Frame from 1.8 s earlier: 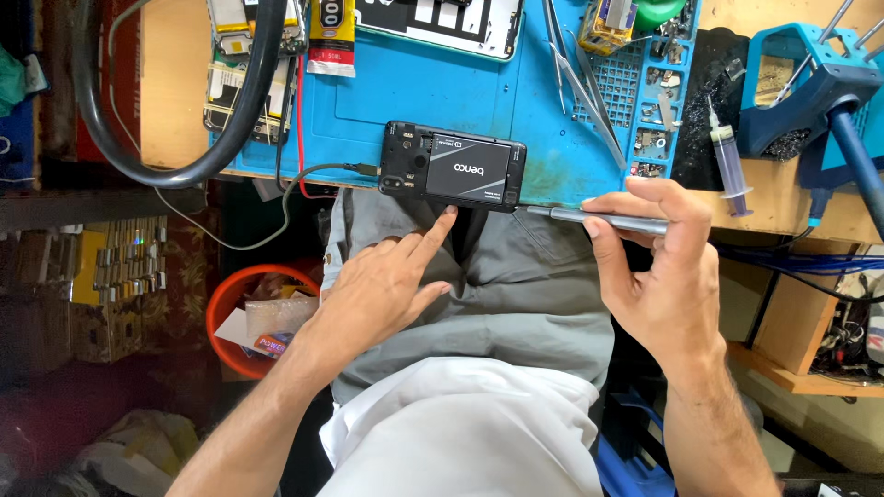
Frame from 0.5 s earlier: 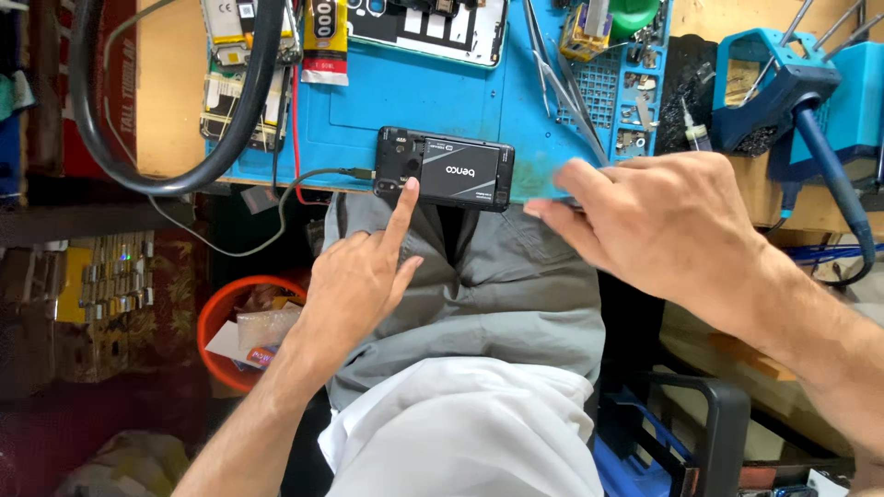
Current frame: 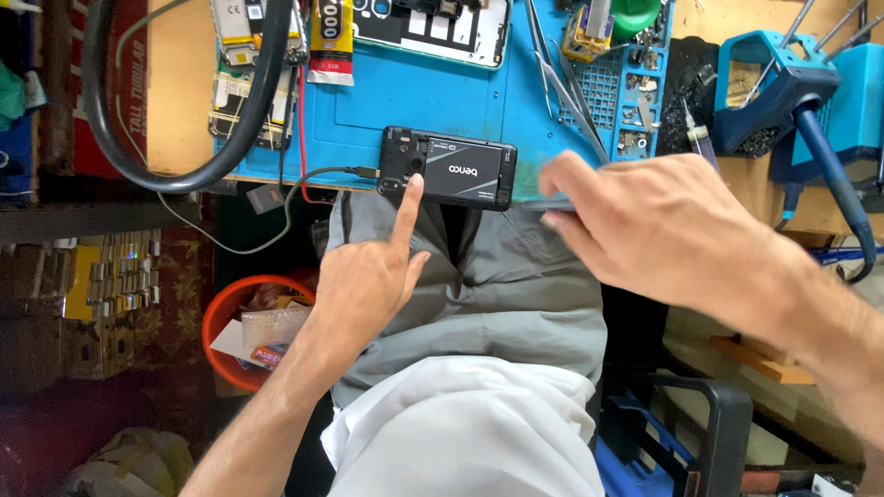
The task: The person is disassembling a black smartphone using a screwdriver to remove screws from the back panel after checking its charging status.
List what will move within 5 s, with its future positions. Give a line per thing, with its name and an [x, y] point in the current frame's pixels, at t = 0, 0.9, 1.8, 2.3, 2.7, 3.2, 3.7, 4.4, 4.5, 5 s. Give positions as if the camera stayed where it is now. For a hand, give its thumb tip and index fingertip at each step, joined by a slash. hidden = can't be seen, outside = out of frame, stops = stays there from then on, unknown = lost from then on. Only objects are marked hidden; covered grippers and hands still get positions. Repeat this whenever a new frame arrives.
silver precision screwdriver: [566, 206] [602, 108] [505, 217] [613, 146] [568, 181] [564, 199] [564, 202] [533, 203] [529, 203] hidden
left hand: [426, 256]/[414, 182] [430, 246]/[426, 186] [409, 222]/[406, 199] [439, 251]/[445, 230] [451, 271]/[405, 281] [444, 274]/[402, 281] [443, 274]/[400, 283] [436, 275]/[402, 278] [434, 272]/[399, 281] [395, 260]/[402, 270]
right hand: [553, 223]/[561, 188] [603, 123]/[605, 96] [524, 235]/[523, 209] [626, 159]/[649, 155] [563, 191]/[594, 159] [579, 207]/[595, 177] [574, 212]/[589, 183] [512, 194]/[596, 210] [528, 216]/[536, 177] [510, 207]/[591, 219]

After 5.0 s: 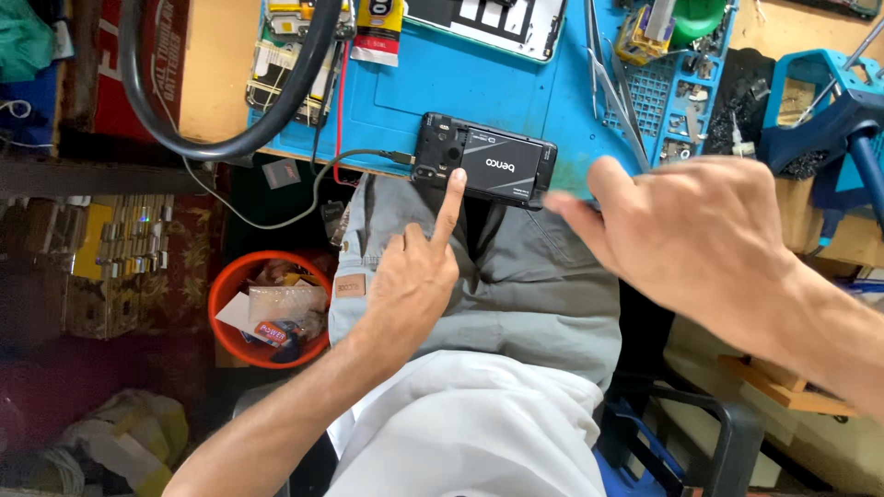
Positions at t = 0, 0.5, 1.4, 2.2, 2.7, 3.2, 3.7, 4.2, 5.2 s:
silver precision screwdriver: hidden hidden [627, 110] [522, 223] [527, 235] [533, 243] [699, 171] [628, 125] [571, 112]
left hand: [418, 247]/[424, 258] [418, 246]/[425, 254] [460, 256]/[432, 259] [434, 208]/[445, 192] [440, 212]/[440, 204] [445, 228]/[444, 215] [457, 258]/[455, 177] [449, 264]/[455, 180] [444, 264]/[452, 183]
right hand: [551, 204]/[637, 224] [556, 201]/[590, 185] [632, 117]/[642, 105] [538, 240]/[546, 225] [540, 250]/[545, 237] [538, 261]/[547, 239] [684, 174]/[771, 139] [630, 132]/[682, 58] [576, 125]/[599, 88]

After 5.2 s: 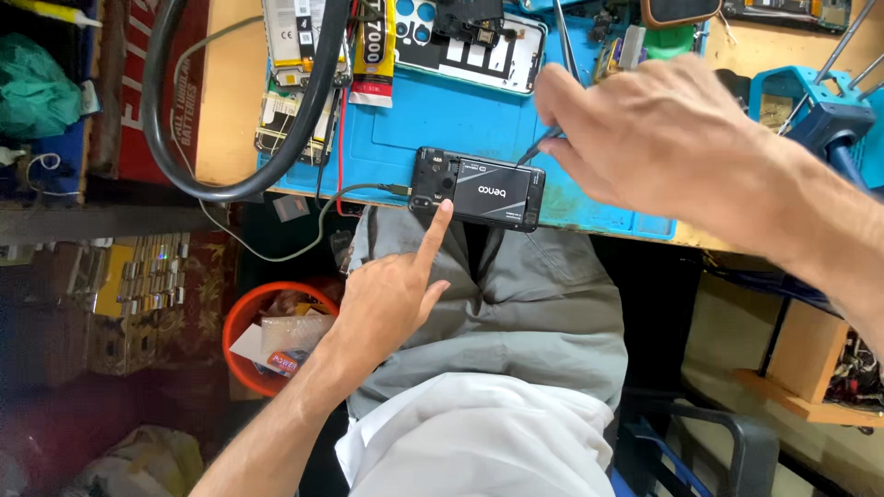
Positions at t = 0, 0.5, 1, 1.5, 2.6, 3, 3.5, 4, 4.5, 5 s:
black smartphone: [477, 189] [477, 189] [477, 189] [477, 189] [477, 189] [477, 192] [453, 239] [405, 270] [393, 276] [401, 256]
silver precision screwdriver: [547, 139] [529, 154] [537, 148] [529, 152] [572, 115] stops
grey charging cable: [319, 237] [319, 237] [319, 237] [319, 237] [319, 237] [319, 237] [263, 131] [190, 191] [185, 180] [192, 164]
left hand: [443, 287]/[445, 209] [445, 287]/[445, 211] [446, 285]/[445, 208] [446, 282]/[446, 204] [433, 247]/[437, 241] [422, 237]/[427, 236] [318, 222]/[429, 210] [286, 244]/[417, 253] [335, 241]/[419, 249] [313, 227]/[429, 226]
right hand: [553, 151]/[572, 117] [524, 142]/[606, 142] [534, 126]/[600, 127] [524, 132]/[565, 110] [547, 174]/[551, 128] [497, 238]/[489, 175] [519, 238]/[450, 254] [460, 274]/[416, 283] [445, 260]/[391, 284] [467, 232]/[399, 260]

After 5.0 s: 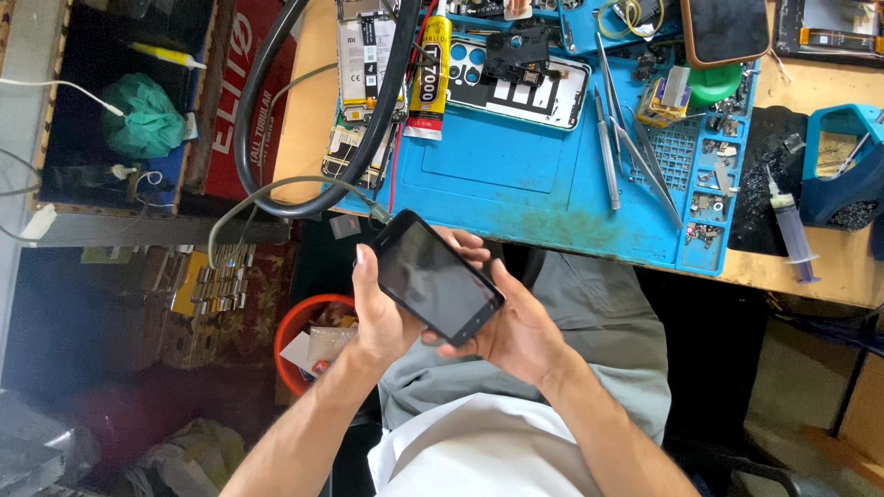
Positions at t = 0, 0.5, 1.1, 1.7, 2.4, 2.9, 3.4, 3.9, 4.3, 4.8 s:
black smartphone: [434, 277] [507, 249] [495, 233] [497, 223] stops
grey charging cable: [265, 189] [332, 237] [353, 223] [361, 207] [352, 219] stops
left hand: [357, 247]/[460, 252] [479, 263]/[482, 261] [471, 242]/[475, 245] [468, 235]/[470, 255] [506, 312]/[516, 299] [413, 278]/[419, 271] [382, 299]/[388, 291] [414, 294]/[398, 306] [409, 297]/[398, 325] [411, 294]/[399, 315]
right hand: [496, 260]/[432, 282] [550, 259]/[537, 266] [522, 269]/[519, 264] [526, 263]/[520, 265] [623, 311]/[623, 306] [651, 315]/[659, 329] [648, 332]/[655, 348] [668, 324]/[648, 350] [662, 319]/[642, 338] [658, 318]/[644, 333]

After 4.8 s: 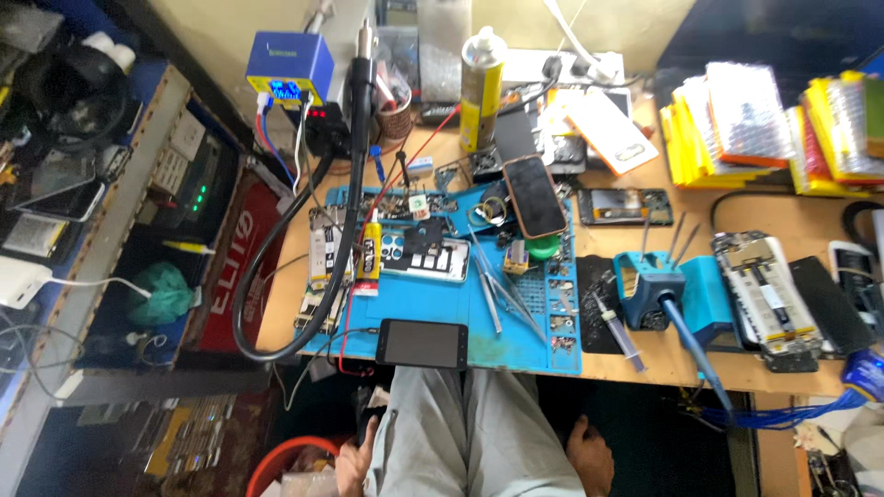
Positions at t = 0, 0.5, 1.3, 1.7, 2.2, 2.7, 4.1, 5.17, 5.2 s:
black smartphone: [421, 344] [421, 344] [421, 344] [421, 344] [417, 343] [411, 369] [401, 420] [404, 409] [404, 409]
grey charging cable: [311, 362] [311, 362] [311, 362] [311, 362] [307, 364] [312, 381] [279, 426] [292, 329] [292, 329]
left hand: [375, 419]/[367, 444] [372, 432]/[375, 404] [356, 425]/[361, 405] [376, 406]/[354, 413] [405, 359]/[408, 366] [405, 380]/[403, 369] [408, 467]/[378, 386] [383, 431]/[375, 406] [382, 431]/[374, 405]
right hand: [582, 416]/[581, 433] [586, 416]/[582, 435] [560, 391]/[575, 430] [566, 397]/[580, 407] [431, 370]/[429, 311] [433, 374]/[410, 368] [439, 467]/[445, 384] [457, 422]/[440, 469] [457, 421]/[440, 468]

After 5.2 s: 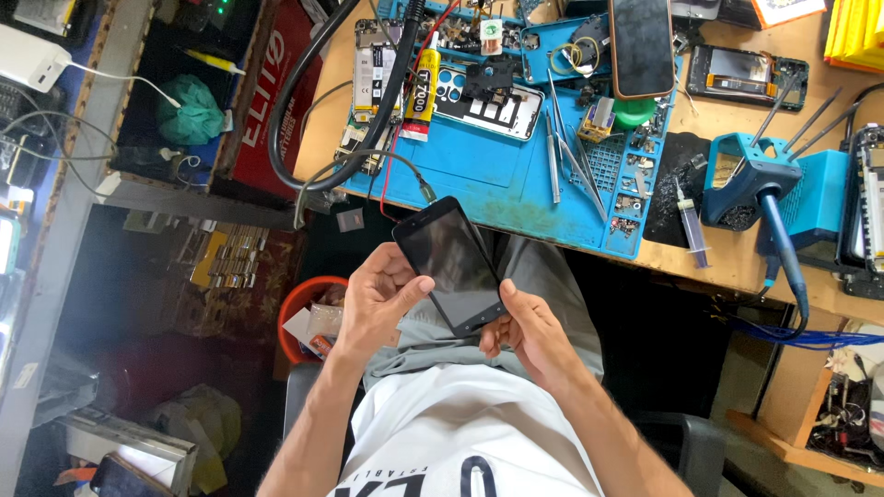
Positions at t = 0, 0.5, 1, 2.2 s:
black smartphone: [450, 266] [464, 260] [487, 278] [485, 268]
grey charging cable: [338, 163] [340, 169] [342, 210] [343, 222]
left hand: [430, 281]/[424, 255] [440, 283]/[434, 258] [431, 274]/[449, 275] [438, 278]/[451, 262]
right hand: [506, 286]/[480, 326] [527, 272]/[508, 313] [549, 264]/[542, 311] outside

